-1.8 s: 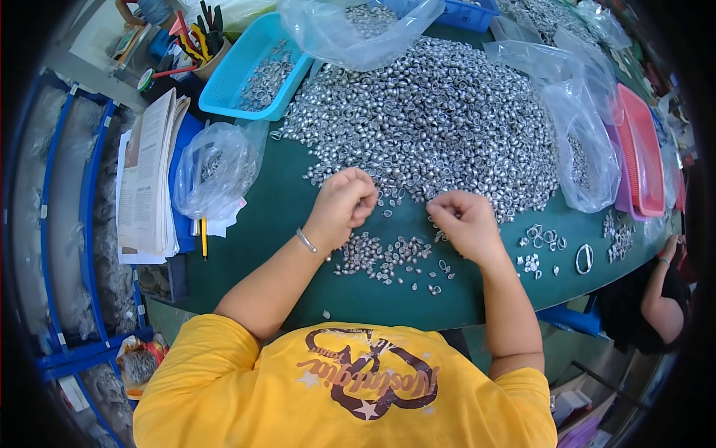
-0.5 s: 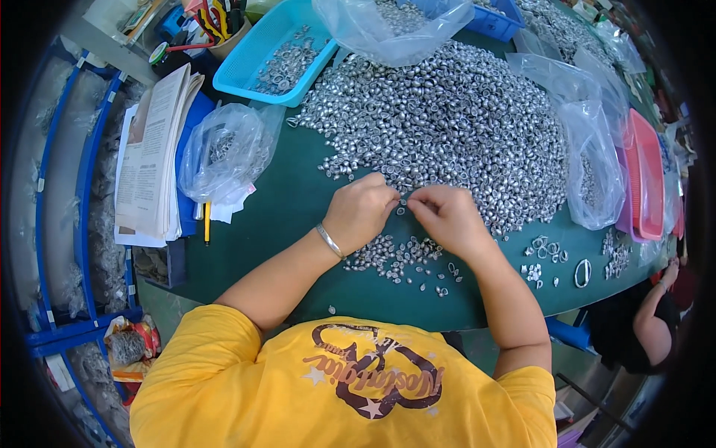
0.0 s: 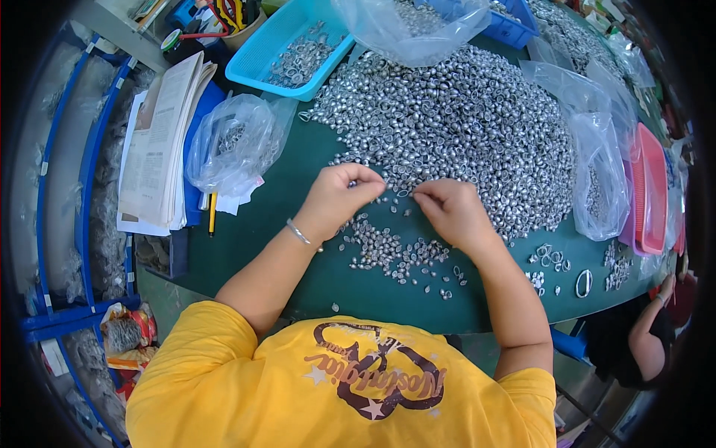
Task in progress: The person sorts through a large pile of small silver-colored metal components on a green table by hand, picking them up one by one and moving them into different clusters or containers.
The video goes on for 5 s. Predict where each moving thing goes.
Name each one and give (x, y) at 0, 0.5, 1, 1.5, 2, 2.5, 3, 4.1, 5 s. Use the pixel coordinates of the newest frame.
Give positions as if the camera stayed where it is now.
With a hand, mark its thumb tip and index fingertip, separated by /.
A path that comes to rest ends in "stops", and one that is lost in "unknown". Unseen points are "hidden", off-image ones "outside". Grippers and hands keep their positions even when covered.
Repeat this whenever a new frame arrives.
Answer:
handful of small silver metal pieces: (352, 183) (353, 184) (354, 185) hidden hidden hidden hidden (370, 198) hidden
handful of small silver metal pieces: hidden hidden (467, 192) (459, 195) (452, 198) (454, 199) (457, 200) hidden hidden
left hand: (375, 190)/(376, 186) (400, 198)/(394, 196) (384, 186)/(382, 185) (404, 195)/(399, 194) (407, 188)/(410, 185) (411, 189)/(408, 188) (402, 183)/(402, 189) (395, 209)/(395, 207) (363, 193)/(372, 195)
right hand: (422, 195)/(421, 191) (421, 203)/(422, 198) (443, 188)/(441, 190) (425, 194)/(429, 193) (432, 200)/(434, 196) (427, 196)/(426, 191) (425, 204)/(423, 197) (469, 205)/(465, 204) (442, 204)/(441, 203)

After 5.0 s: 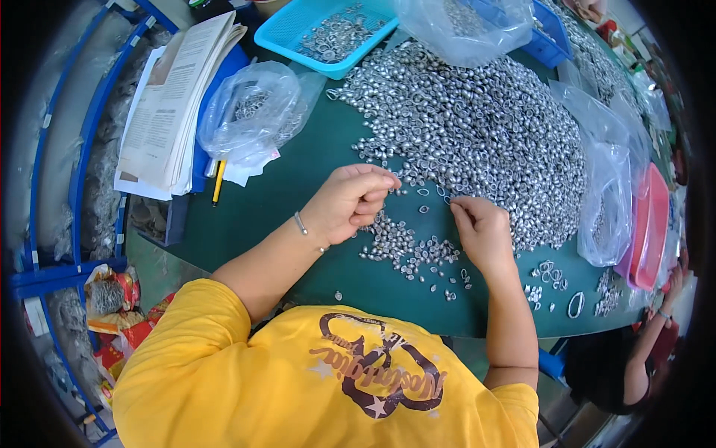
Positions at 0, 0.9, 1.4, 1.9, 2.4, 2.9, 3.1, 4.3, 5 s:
handful of small silver metal pieces: hidden (367, 184) (363, 176) hidden hidden hidden hidden (346, 167) (342, 184)
left hand: (384, 181)/(394, 185) (389, 175)/(390, 173) (390, 166)/(388, 166) (410, 182)/(407, 181) (411, 178)/(415, 185) (396, 220)/(401, 215) (394, 225)/(398, 220) (372, 170)/(373, 174) (381, 166)/(381, 161)
right hand: (459, 205)/(457, 203) (460, 197)/(461, 195) (476, 188)/(473, 187) (445, 188)/(446, 192) (440, 237)/(441, 230) (420, 230)/(419, 225) (419, 230)/(418, 226) (403, 174)/(402, 169) (404, 174)/(406, 171)

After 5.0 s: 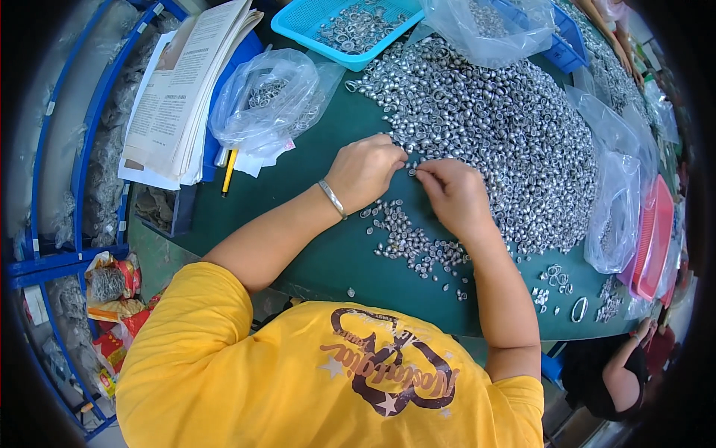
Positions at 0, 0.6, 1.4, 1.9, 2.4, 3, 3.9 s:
handful of small silver metal pieces: (361, 179) (357, 198) (357, 189) (356, 174) (354, 157) (349, 170) (342, 190)
left hand: (399, 163)/(400, 158) (373, 170)/(380, 174) (381, 193)/(382, 192) (388, 170)/(390, 163) (373, 133)/(377, 136) (372, 156)/(376, 155) (362, 184)/(365, 177)
right hand: (423, 172)/(425, 169) (457, 175)/(460, 188) (418, 197)/(417, 190) (450, 176)/(441, 177) (457, 161)/(449, 163) (444, 170)/(436, 170) (401, 199)/(402, 193)

